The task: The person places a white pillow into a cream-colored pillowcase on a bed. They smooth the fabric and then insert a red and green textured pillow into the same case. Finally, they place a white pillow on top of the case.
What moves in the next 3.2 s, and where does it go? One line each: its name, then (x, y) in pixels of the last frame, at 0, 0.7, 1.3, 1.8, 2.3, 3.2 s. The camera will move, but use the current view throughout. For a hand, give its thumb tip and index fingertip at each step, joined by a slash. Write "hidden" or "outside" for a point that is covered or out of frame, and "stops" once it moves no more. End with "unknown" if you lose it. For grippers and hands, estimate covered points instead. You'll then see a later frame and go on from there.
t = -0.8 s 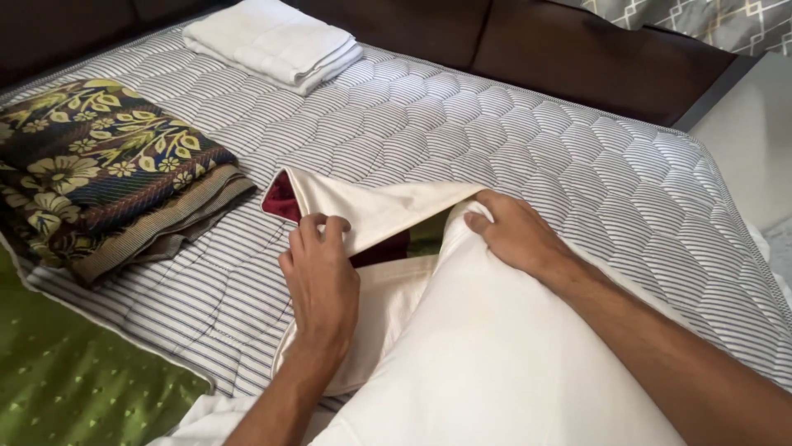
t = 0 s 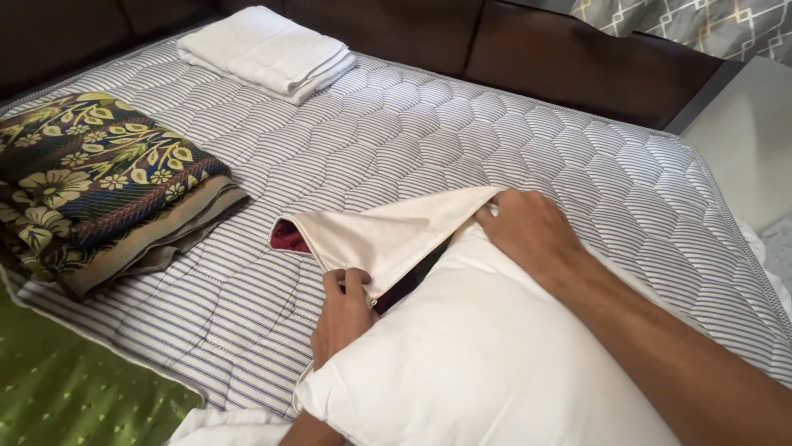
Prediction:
white pillow: (501, 353) (545, 339) (557, 346) (560, 356) (555, 349) (537, 373)
left hand: (366, 317)/(358, 280) (379, 306)/(358, 281) (369, 303)/(355, 270) (371, 283)/(362, 261) (368, 283)/(365, 271) (391, 288)/(380, 260)
right hand: (480, 212)/(492, 214) (374, 433)/(380, 328) (402, 314)/(383, 288) (396, 283)/(396, 279) (389, 278)/(397, 285) (393, 255)/(398, 251)

